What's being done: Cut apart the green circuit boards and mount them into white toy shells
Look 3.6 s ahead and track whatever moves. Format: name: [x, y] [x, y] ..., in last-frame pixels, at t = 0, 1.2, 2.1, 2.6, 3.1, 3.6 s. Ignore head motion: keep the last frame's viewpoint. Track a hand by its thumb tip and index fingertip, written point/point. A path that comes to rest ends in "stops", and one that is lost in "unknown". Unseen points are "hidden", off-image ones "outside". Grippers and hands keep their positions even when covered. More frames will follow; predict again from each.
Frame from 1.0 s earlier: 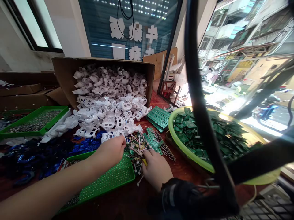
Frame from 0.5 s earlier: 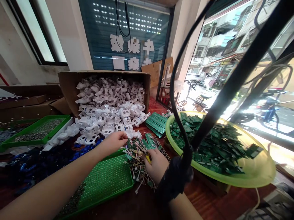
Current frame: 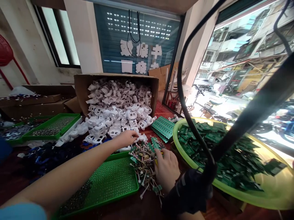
yellow-handled cutting pliers: [155, 158] [174, 150] [170, 148] [170, 149] [169, 150] [168, 148]
long green circuit board strip: [155, 145] [158, 147] [156, 156] [152, 160] [143, 150] [140, 143]
left hand: [139, 139]/[139, 139] [150, 138]/[150, 138] [136, 135]/[136, 135] [130, 141]/[130, 139] [133, 141]/[130, 136] [135, 136]/[136, 134]
right hand: [158, 159]/[155, 151] [169, 150]/[170, 144] [166, 150]/[167, 144] unknown

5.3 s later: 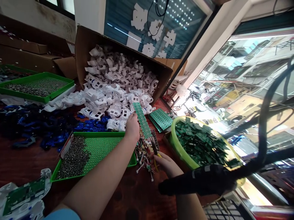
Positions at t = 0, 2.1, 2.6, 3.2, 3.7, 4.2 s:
yellow-handled cutting pliers: [157, 152] [154, 153] [155, 150] [155, 150] [154, 149] [155, 146]
long green circuit board strip: hidden [140, 123] [141, 123] [142, 124] [145, 120] hidden
right hand: [153, 155]/[151, 157] [151, 156]/[149, 157] [151, 153]/[151, 156] [150, 152]/[150, 155] [150, 151]/[148, 152] [151, 149]/[152, 154]

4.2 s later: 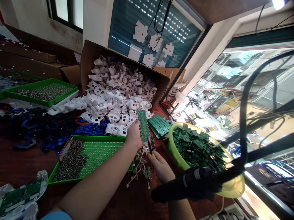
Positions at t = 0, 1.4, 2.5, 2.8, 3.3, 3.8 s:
yellow-handled cutting pliers: [152, 152] [153, 151] [155, 152] [157, 152] [157, 154] [159, 155]
long green circuit board strip: hidden [146, 127] [147, 125] [151, 125] [154, 128] [151, 128]
right hand: [148, 154]/[148, 159] [150, 152]/[149, 157] [151, 153]/[153, 161] [153, 153]/[155, 161] [154, 155]/[155, 163] [155, 156]/[157, 163]

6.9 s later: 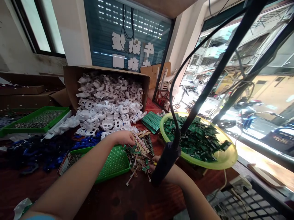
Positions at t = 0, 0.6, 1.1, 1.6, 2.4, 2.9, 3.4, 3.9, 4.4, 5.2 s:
yellow-handled cutting pliers: [153, 161] hidden hidden hidden [143, 161] [144, 158] [144, 160] [143, 159] [144, 154] [143, 154]
long green circuit board strip: [140, 144] [142, 146] [142, 146] [141, 136] [122, 152] [128, 147] [126, 148] [127, 149] [123, 142] [128, 144]
left hand: [137, 144]/[132, 145] [146, 134]/[145, 133] [146, 131]/[145, 130] [137, 130]/[136, 132] [112, 144]/[114, 151] [107, 151]/[109, 152] [111, 147]/[114, 145] [115, 148]/[114, 147] [114, 141]/[114, 141] [119, 144]/[118, 143]
right hand: [152, 166]/[152, 168] [162, 162]/[161, 157] [161, 162]/[160, 157] [157, 156]/[156, 153] [143, 165]/[140, 162] [143, 161]/[143, 164] [142, 163]/[142, 166] [141, 165]/[143, 168] [142, 157]/[142, 156] [140, 157]/[144, 161]

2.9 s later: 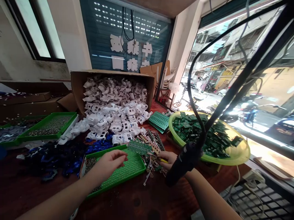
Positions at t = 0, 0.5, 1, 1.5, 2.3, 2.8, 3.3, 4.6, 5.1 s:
yellow-handled cutting pliers: [158, 158] [158, 160] [158, 159] [158, 154] [157, 154] [157, 153] [158, 154] [154, 157] [156, 152]
long green circuit board strip: [140, 148] [139, 149] [140, 150] [135, 144] [140, 145] [139, 143] [139, 143] [138, 146] [139, 143]
left hand: [125, 153]/[126, 154] [129, 149]/[129, 147] [131, 149]/[129, 149] [129, 144]/[128, 143] [133, 145]/[133, 145] [133, 144]/[132, 145] [136, 141]/[133, 142] [140, 150]/[134, 142] [142, 146]/[135, 140]
right hand: [158, 161]/[158, 164] [158, 164]/[158, 166] [157, 165]/[158, 168] [157, 158]/[156, 157] [155, 158]/[159, 161] [155, 157]/[160, 161] [157, 157]/[160, 161] [154, 161]/[158, 164] unknown

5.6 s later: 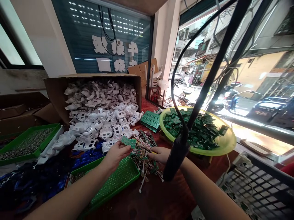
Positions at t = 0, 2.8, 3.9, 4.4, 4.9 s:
long green circuit board strip: [129, 142] [129, 144] [130, 146] [130, 145] [136, 141]
left hand: [132, 145]/[126, 144] [134, 150]/[133, 149] [129, 145]/[129, 149] [129, 148]/[125, 149] [134, 143]/[132, 144]
right hand: [148, 155]/[148, 156] [142, 154]/[143, 160] [141, 155]/[146, 159] [142, 155]/[143, 158] [146, 150]/[148, 154]

